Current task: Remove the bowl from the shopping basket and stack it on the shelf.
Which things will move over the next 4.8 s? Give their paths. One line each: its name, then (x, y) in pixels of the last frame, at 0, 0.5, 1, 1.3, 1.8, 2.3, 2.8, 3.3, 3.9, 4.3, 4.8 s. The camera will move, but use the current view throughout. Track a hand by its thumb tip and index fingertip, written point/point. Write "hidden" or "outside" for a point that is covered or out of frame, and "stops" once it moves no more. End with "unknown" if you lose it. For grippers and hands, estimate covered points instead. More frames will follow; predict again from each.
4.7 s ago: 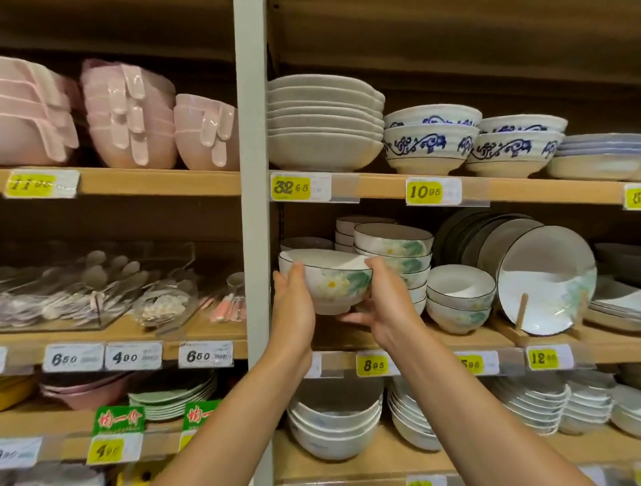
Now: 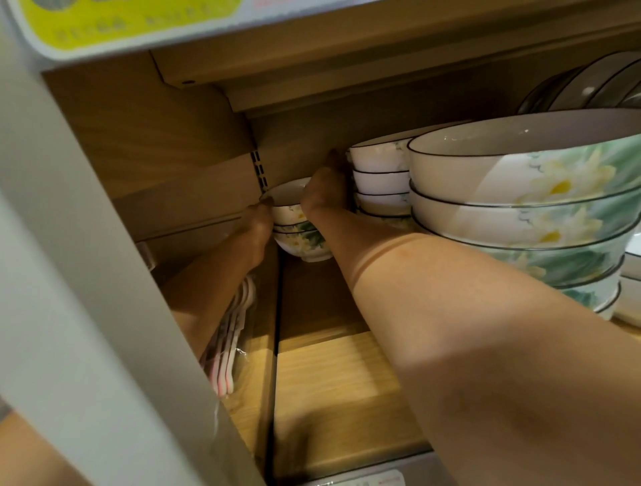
white floral bowl with dark rim: hidden (285, 205) (302, 195) stops

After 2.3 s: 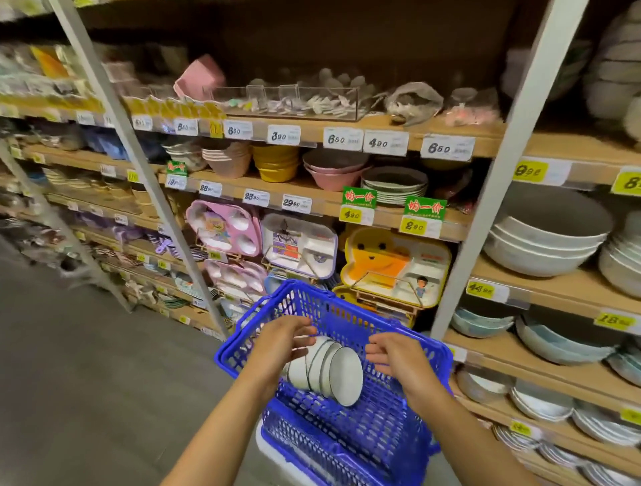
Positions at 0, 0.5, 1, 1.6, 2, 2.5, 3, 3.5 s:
white floral bowl with dark rim: (345, 376) (345, 376) (349, 369) (349, 374) (355, 353) (365, 293) (429, 257) outside
left hand: (304, 320)/(314, 324) (317, 343)/(321, 348) (346, 365)/(338, 344) (329, 365)/(330, 346) (331, 341)/(336, 336) (330, 286)/(342, 278) (391, 228)/(406, 225) (584, 218)/(622, 217)
right hand: (376, 340)/(367, 342) (361, 381)/(357, 384) (348, 397)/(346, 402) (360, 405)/(359, 402) (376, 369)/(375, 368) (390, 298)/(388, 286) (468, 259)/(459, 244) outside

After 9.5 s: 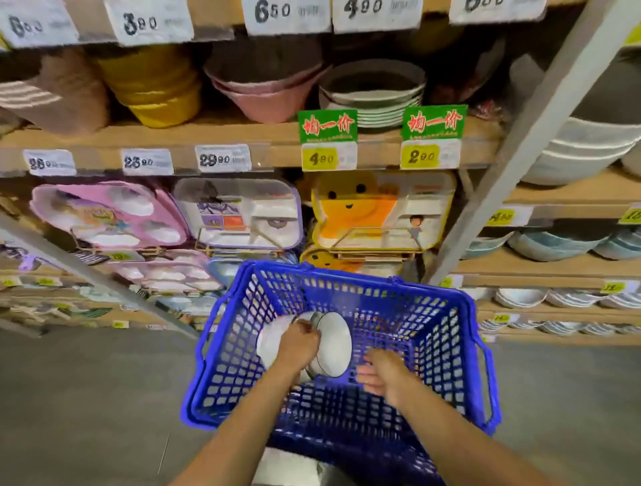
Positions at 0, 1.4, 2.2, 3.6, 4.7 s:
white floral bowl with dark rim: (333, 344) (354, 328) (470, 272) outside outside
left hand: (315, 332)/(321, 342) (335, 327)/(331, 307) (416, 257)/(437, 244) outside outside
right hand: (371, 356)/(364, 364) (379, 351)/(374, 341) (523, 274)/(502, 245) unknown

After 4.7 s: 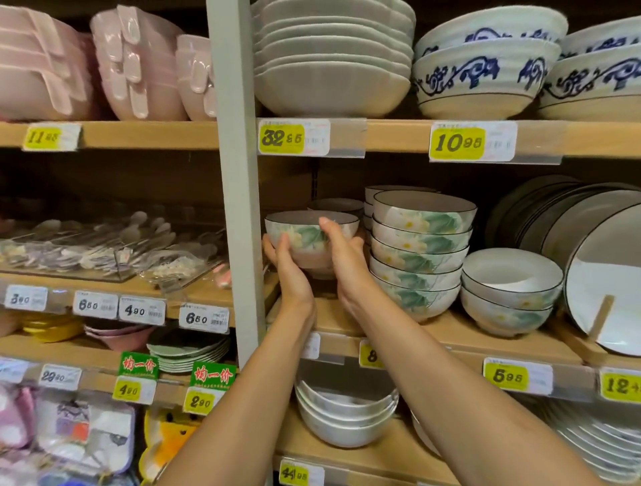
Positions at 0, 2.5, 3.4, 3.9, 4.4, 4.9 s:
white floral bowl with dark rim: (311, 238) hidden (325, 233) stops

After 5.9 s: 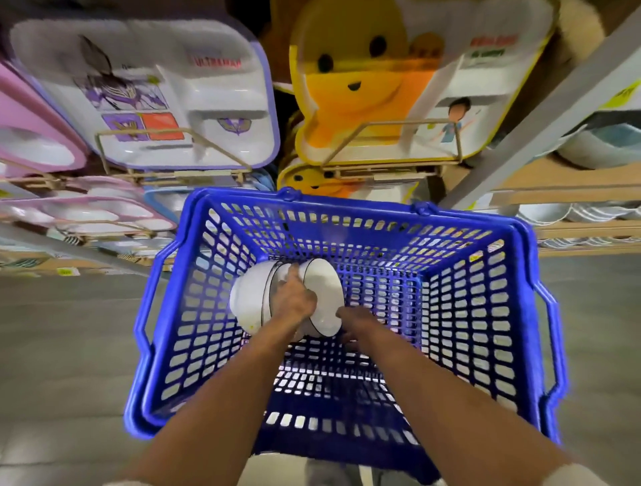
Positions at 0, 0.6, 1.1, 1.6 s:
white floral bowl with dark rim: (322, 297) (347, 262) (545, 178) hidden
left hand: (302, 295)/(293, 263) (297, 274)/(316, 235) (439, 206)/(452, 150) unknown
right hand: (337, 314)/(338, 315) (387, 258)/(374, 246) outside/(589, 98) unknown

